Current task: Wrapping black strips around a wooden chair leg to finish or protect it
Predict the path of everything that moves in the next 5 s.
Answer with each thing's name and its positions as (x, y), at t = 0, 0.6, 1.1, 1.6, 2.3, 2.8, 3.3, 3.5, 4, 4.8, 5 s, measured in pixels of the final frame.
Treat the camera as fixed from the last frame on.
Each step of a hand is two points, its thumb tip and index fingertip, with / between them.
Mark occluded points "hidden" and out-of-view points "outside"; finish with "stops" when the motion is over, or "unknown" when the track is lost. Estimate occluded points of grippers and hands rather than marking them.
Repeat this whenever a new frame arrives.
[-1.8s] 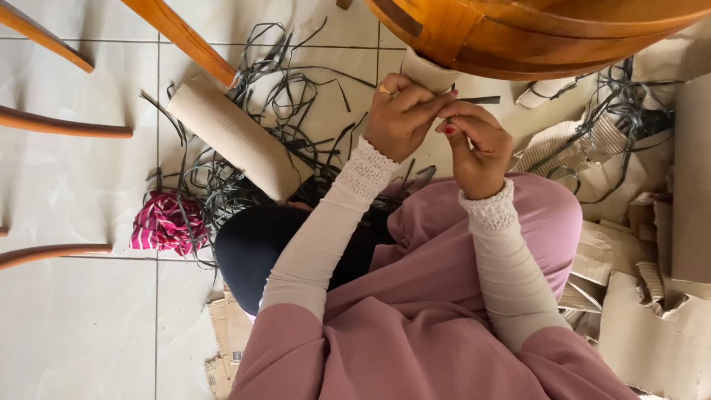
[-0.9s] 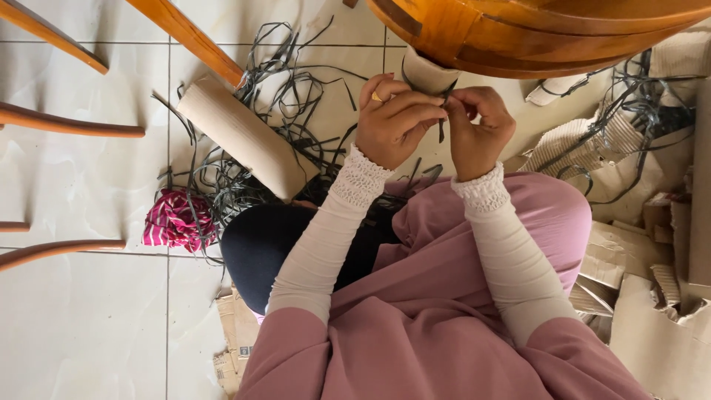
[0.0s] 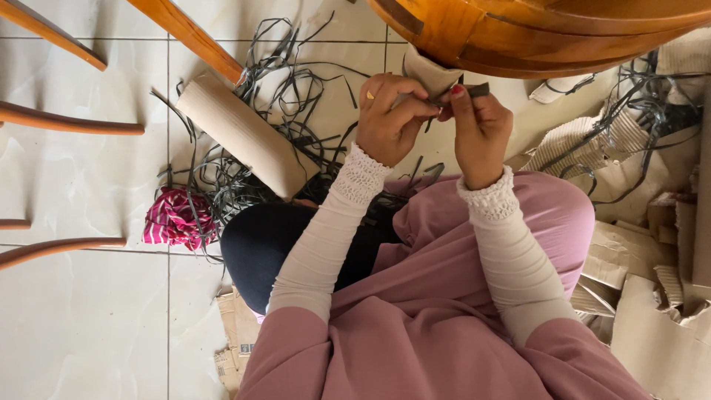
black plastic strip: (447, 97) (429, 102) (429, 92) (435, 98) (434, 94) (440, 84) (429, 86) (434, 93) (431, 99) (430, 95) (430, 93)
left hand: (429, 103)/(434, 113) (421, 99)/(417, 104) (404, 89)/(402, 96) (425, 97)/(425, 95) (423, 93)/(439, 92) (432, 106)/(426, 83) (421, 102)/(414, 100) (418, 103)/(417, 110) (415, 99)/(422, 101) (431, 107)/(434, 103) (431, 101)/(432, 95)
right hand: (457, 86)/(442, 107) (446, 119)/(435, 127) (456, 98)/(453, 107) (448, 102)/(438, 110) (447, 109)/(433, 119) (446, 88)/(446, 89) (437, 98)/(436, 91) (443, 94)/(437, 94) (438, 105)/(436, 104) (444, 97)/(437, 98) (445, 96)/(437, 99)

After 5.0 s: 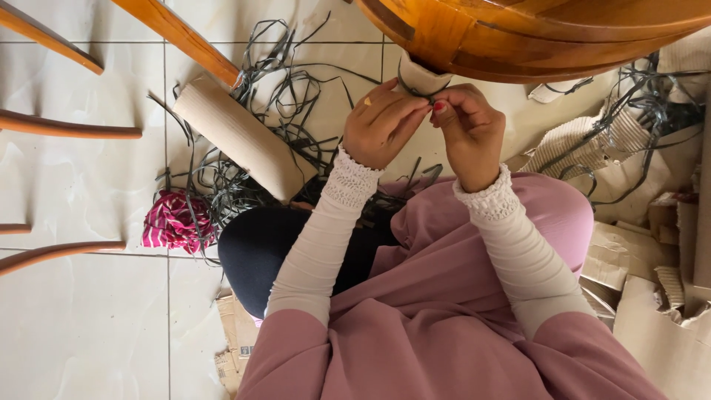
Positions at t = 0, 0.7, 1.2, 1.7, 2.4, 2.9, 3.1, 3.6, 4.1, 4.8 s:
black plastic strip: hidden hidden hidden hidden hidden (393, 149) (403, 135) (397, 159) (480, 136) (441, 97)
left hand: (426, 104)/(427, 99) (381, 152)/(376, 142) (370, 200)/(368, 195) (360, 191)/(359, 187) (358, 186)/(354, 179) (383, 174)/(395, 183) (395, 185)/(403, 186) (364, 146)/(377, 141) (391, 173)/(391, 152) (354, 113)/(342, 91)
right hand: (440, 99)/(433, 102) (471, 119)/(467, 108) (411, 176)/(409, 173) (374, 167)/(396, 179) (376, 185)/(387, 185) (399, 139)/(401, 144) (414, 152)/(413, 153) (424, 166)/(420, 163) (518, 140)/(516, 138) (449, 98)/(442, 103)

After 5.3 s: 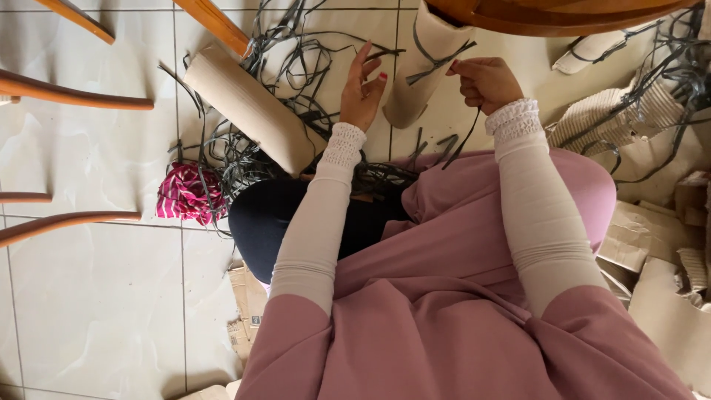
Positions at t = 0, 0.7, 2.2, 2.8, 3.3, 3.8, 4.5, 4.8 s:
black plastic strip: (453, 69) (447, 74) (421, 103) (416, 112) stops
left hand: (382, 75)/(368, 42) (381, 82)/(381, 66) (390, 130)/(403, 128) (408, 128)/(421, 128) (410, 125)/(425, 118) (404, 119)/(418, 111) (404, 119)/(412, 108) (404, 120)/(411, 109)
right hand: (453, 63)/(451, 74) (449, 67)/(448, 80) (442, 92)/(437, 93) (415, 137)/(415, 135) (412, 139)/(411, 142) (420, 128)/(421, 113) (416, 119)/(420, 115) (414, 118)/(422, 115)

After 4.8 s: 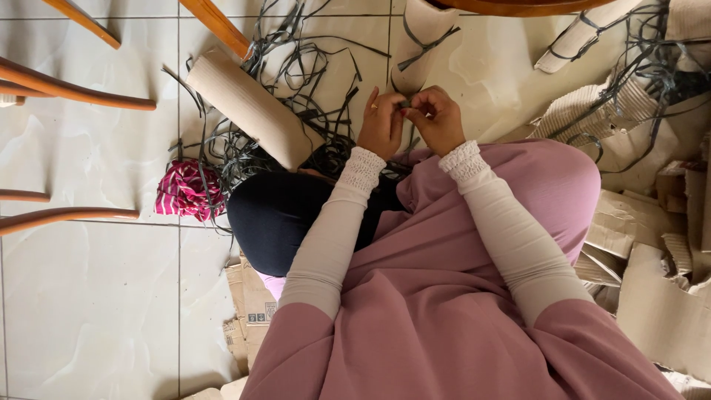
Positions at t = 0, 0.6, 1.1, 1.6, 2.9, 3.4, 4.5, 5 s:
left hand: (398, 110)/(404, 98) (401, 107)/(402, 100) (399, 106)/(402, 101) (394, 107)/(398, 102) (384, 93)/(378, 89) (393, 111)/(399, 114) (379, 87)/(391, 104) (375, 83)/(388, 100)
right hand: (407, 107)/(414, 105) (412, 107)/(416, 105) (416, 106)/(420, 106) (420, 109)/(421, 107) (407, 110)/(402, 108) (405, 114)/(406, 108) (403, 106)/(410, 113) (417, 95)/(426, 100)

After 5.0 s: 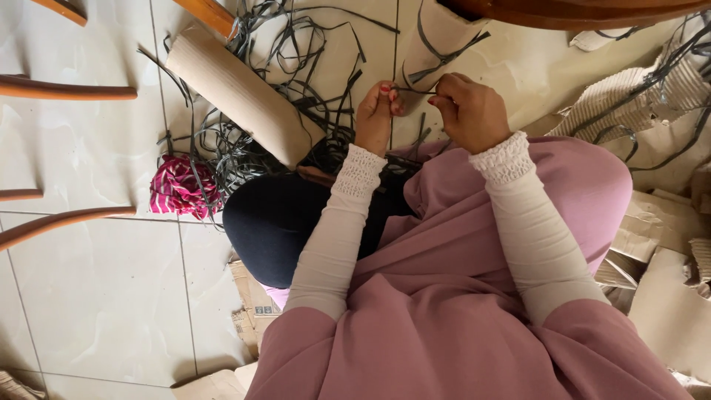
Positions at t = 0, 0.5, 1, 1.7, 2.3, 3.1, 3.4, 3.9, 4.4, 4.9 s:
black plastic strip: (413, 90) (421, 94) (432, 93) (419, 94) (423, 93) (414, 97) (414, 92) (420, 95) (405, 85) (414, 93)
left hand: (383, 81)/(398, 101) (399, 98)/(416, 104) (413, 102)/(432, 98) (410, 99)/(407, 93) (414, 97)/(414, 97) (418, 97)/(421, 97) (416, 95)/(419, 102) (416, 96)/(418, 100) (417, 103)/(398, 88) (412, 100)/(393, 72)
right hand: (432, 94)/(442, 101) (434, 92)/(444, 101) (442, 95)/(452, 107) (435, 97)/(448, 108) (434, 95)/(448, 107) (412, 112)/(414, 107) (426, 97)/(418, 96) (427, 95)/(422, 100) (430, 98)/(421, 95) (428, 100)/(421, 102)

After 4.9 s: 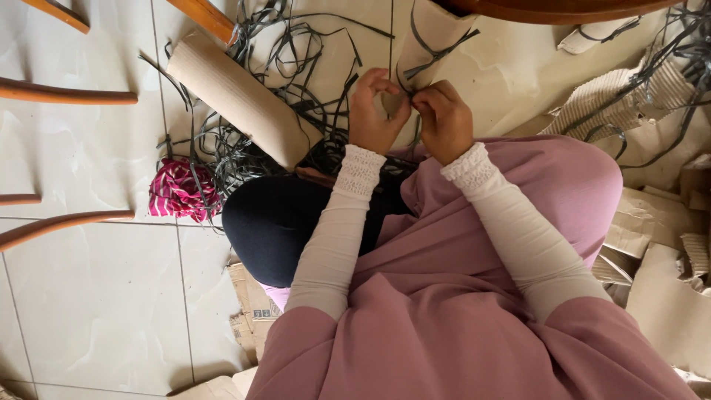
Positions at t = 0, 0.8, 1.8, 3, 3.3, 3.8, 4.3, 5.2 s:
black plastic strip: hidden hidden hidden (431, 124) (429, 121) (459, 94) (489, 60) (431, 76)
left hand: (406, 99)/(387, 72) (403, 108)/(382, 87) (398, 129)/(391, 118) (392, 140)/(391, 159) (388, 135)/(386, 157) (395, 157)/(379, 171) (388, 139)/(381, 135) (378, 106)/(367, 81)
right hand: (422, 100)/(415, 101) (414, 104)/(415, 100) (407, 146)/(418, 147) (464, 111)/(467, 120) (464, 100)/(466, 111) (509, 68)/(512, 95) (534, 55)/(528, 62) (445, 69)/(456, 72)

